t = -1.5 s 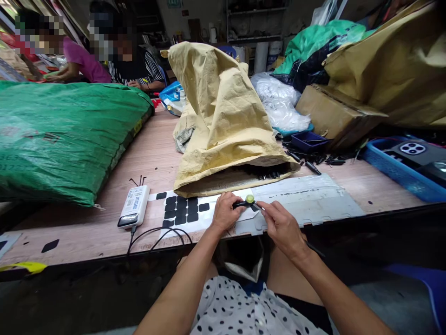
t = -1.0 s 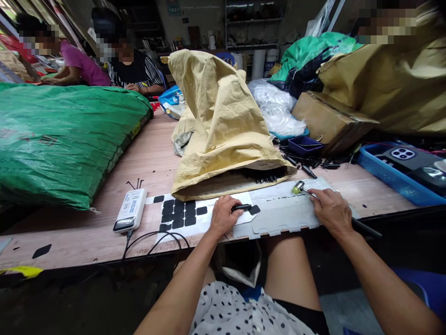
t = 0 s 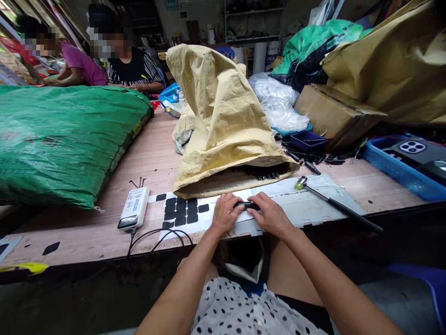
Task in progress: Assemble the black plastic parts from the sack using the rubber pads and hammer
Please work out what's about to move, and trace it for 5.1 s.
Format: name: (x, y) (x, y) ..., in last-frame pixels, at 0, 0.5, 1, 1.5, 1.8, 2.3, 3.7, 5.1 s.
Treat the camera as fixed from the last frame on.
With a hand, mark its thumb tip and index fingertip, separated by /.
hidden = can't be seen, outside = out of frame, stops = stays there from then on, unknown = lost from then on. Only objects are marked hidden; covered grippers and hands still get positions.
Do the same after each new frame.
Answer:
small hammer with yellow-green face and black handle: (334, 203) (334, 203) (336, 204) (334, 204) (337, 202) (319, 215) (326, 201) (325, 197)
black plastic tube part: (245, 205) (243, 205) (242, 252) hidden hidden hidden hidden hidden
left hand: (243, 206)/(244, 203) (243, 207)/(244, 204) (247, 259)/(245, 257) (219, 177)/(220, 173) (219, 177)/(219, 172) (244, 209)/(245, 203) (242, 208)/(244, 205) unknown
right hand: (250, 210)/(247, 202) (249, 206)/(247, 207) (315, 189)/(316, 186) (310, 189)/(314, 187) (309, 190)/(315, 187) (298, 195)/(296, 192) (301, 191)/(298, 187) (301, 192)/(298, 187)

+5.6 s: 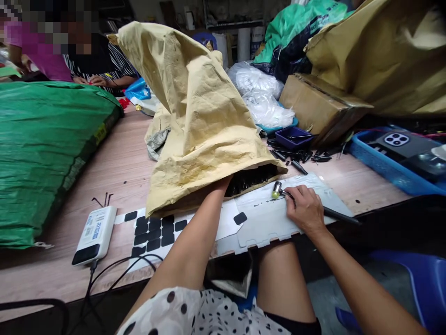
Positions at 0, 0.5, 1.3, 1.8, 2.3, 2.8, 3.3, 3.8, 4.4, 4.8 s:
small hammer with yellow-green face and black handle: (316, 206) (316, 207) (297, 240) (255, 250) (287, 238) (324, 215) stops
black plastic tube part: hidden hidden (221, 222) (217, 220) (223, 220) (218, 222) (212, 227) (223, 223) (225, 226) (226, 225)
right hand: (288, 197)/(286, 192) (289, 197)/(286, 191) (272, 219)/(267, 211) (232, 231)/(226, 222) (261, 217)/(257, 207) (270, 208)/(267, 198) (219, 218)/(222, 220) (229, 228)/(234, 225) (229, 228)/(235, 231) (227, 230)/(237, 234)

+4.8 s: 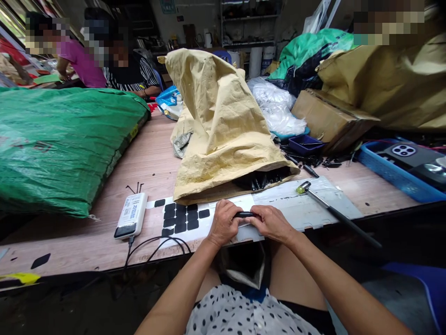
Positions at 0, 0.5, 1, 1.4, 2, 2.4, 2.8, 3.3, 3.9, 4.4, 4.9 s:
small hammer with yellow-green face and black handle: (335, 212) (335, 212) (335, 212) (335, 212) (335, 212) (335, 212) (335, 212) (334, 216) (277, 236) (325, 223) (334, 215)
black plastic tube part: (245, 214) (245, 215) (242, 211) (269, 283) hidden hidden hidden hidden hidden hidden hidden
left hand: (238, 217)/(243, 215) (243, 216)/(245, 213) (243, 213)/(243, 210) (267, 281)/(268, 275) (257, 217)/(261, 218) (244, 191)/(241, 187) (248, 213)/(247, 207) (244, 214)/(245, 207) (243, 213)/(246, 210) (243, 214)/(244, 209) (246, 211)/(246, 208)
right hand: (247, 218)/(256, 223) (249, 217)/(252, 219) (254, 210)/(258, 212) (266, 203)/(268, 208) (266, 204)/(268, 209) (267, 204)/(268, 208) (281, 201)/(279, 201) (315, 202)/(312, 199) (265, 223)/(255, 211) (305, 207)/(300, 198) (257, 211)/(259, 204)

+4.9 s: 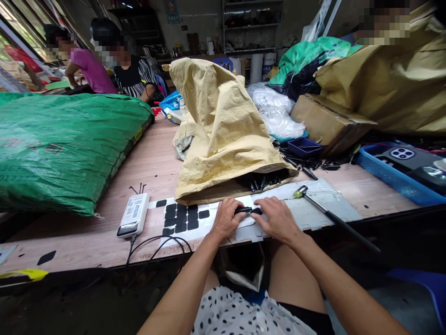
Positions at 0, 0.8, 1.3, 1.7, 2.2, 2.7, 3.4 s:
black plastic tube part: (245, 210) (247, 210) (243, 209) (244, 209) (243, 210) (243, 211) (254, 269)
left hand: (245, 213)/(245, 209) (243, 211)/(245, 211) (242, 211)/(244, 210) (239, 211)/(243, 208) (242, 213)/(245, 210) (245, 213)/(244, 208) (259, 275)/(258, 264)
right hand: (256, 212)/(258, 205) (248, 214)/(251, 214) (248, 211)/(251, 215) (245, 213)/(250, 214) (247, 211)/(250, 215) (262, 205)/(262, 203) (266, 204)/(267, 204)

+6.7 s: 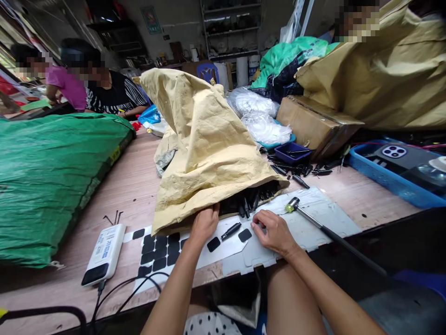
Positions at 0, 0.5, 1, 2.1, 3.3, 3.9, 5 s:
small hammer with yellow-green face and black handle: (328, 232) (328, 232) (328, 232) (279, 269) (331, 234) (328, 241) (328, 241)
tan sack of black parts: (208, 149) (204, 143) (202, 141) (197, 150) stops
left hand: (219, 207)/(218, 206) (205, 197)/(206, 184) (200, 190)/(200, 178) (229, 242)/(226, 236) (229, 242)/(227, 238) (230, 244)/(230, 236) (232, 246)/(231, 239)
right hand: (255, 223)/(256, 226) (233, 233)/(230, 229) (235, 205)/(232, 199) (262, 247)/(256, 232) (320, 219)/(316, 208) (236, 240)/(235, 237) (230, 249)/(239, 247)

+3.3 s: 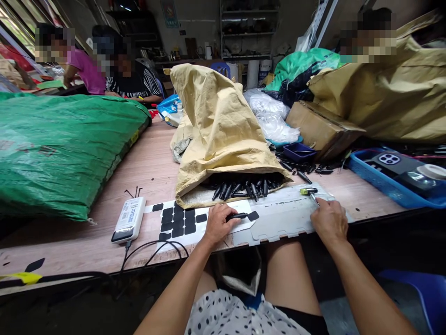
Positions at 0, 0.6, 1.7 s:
right hand: (320, 208)/(317, 200) (247, 217)/(246, 215) (242, 224)/(249, 224)

